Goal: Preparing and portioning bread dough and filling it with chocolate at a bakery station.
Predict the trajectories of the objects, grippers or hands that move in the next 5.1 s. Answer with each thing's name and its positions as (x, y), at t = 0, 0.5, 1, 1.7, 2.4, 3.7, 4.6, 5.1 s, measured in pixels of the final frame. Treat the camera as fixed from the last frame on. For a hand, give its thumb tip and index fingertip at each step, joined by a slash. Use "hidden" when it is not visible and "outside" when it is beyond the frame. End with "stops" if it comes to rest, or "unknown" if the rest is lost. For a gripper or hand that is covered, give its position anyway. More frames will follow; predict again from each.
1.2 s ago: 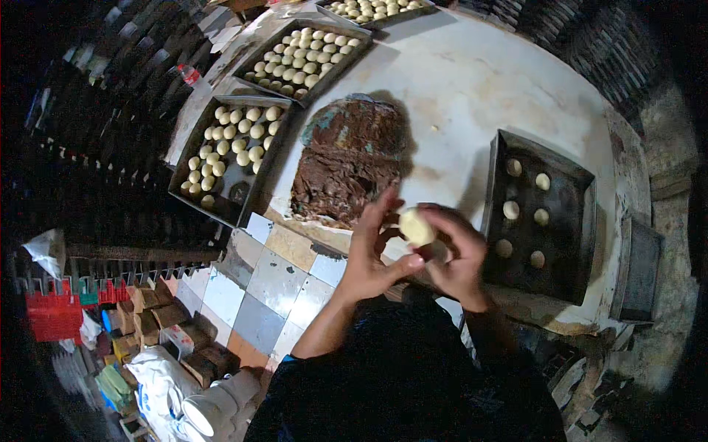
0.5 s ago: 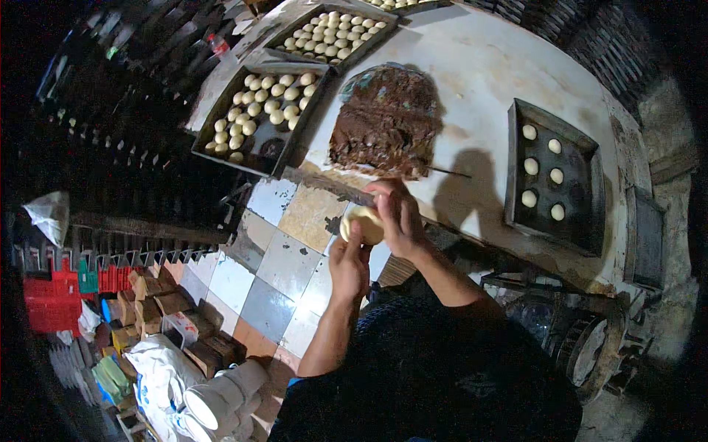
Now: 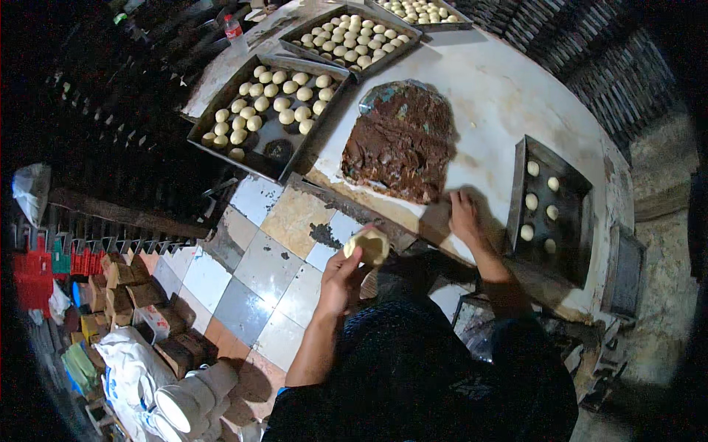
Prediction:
pale dough ball: (368, 246) (388, 183) (417, 185) (343, 221) (392, 321) (566, 228) (572, 228) (572, 228)
pale dough ball: (287, 116) (287, 116) (287, 116) (287, 116) (287, 116) (287, 116) (279, 115) (521, 188)
thin dark spreading knife: (451, 199) (458, 182) (440, 191) (464, 199) stops
left hand: (358, 244)/(368, 227) (377, 180)/(381, 173) (402, 177)/(413, 178) (345, 247)/(321, 208) (353, 332)/(398, 307) (539, 238)/(538, 223) (288, 115)/(279, 121) (524, 206)/(506, 156)
right hand: (455, 208)/(456, 193) (463, 195)/(456, 186) (452, 205)/(446, 189) (358, 236)/(359, 216) (411, 324)/(423, 303) (558, 235)/(568, 225) (545, 232)/(553, 220) (515, 204)/(517, 179)

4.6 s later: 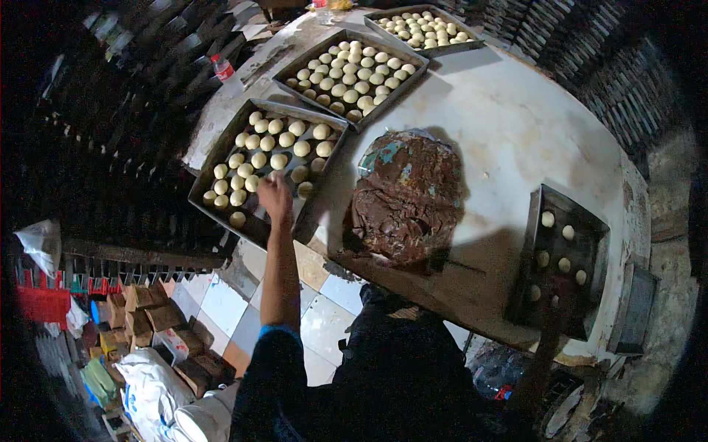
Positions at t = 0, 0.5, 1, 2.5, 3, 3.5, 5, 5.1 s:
pale dough ball: (274, 178) (520, 285) (450, 336) (419, 257) (392, 263) (297, 398) (569, 298) (567, 292)
thin dark spreading knife: (466, 266) (466, 266) (466, 266) (442, 265) (467, 266) stops
left hand: (283, 178)/(276, 182) (517, 307)/(506, 253) (462, 346)/(457, 322) (400, 253)/(411, 248) (379, 269)/(387, 250) (303, 407)/(302, 369) (565, 300)/(562, 298) (559, 300)/(558, 297)
right hand: (549, 293)/(559, 283) (510, 301)/(516, 274) (449, 327)/(449, 314) (454, 274)/(445, 266) (420, 280)/(423, 269) (319, 395)/(318, 379) (565, 305)/(569, 292) (571, 296)/(570, 285)

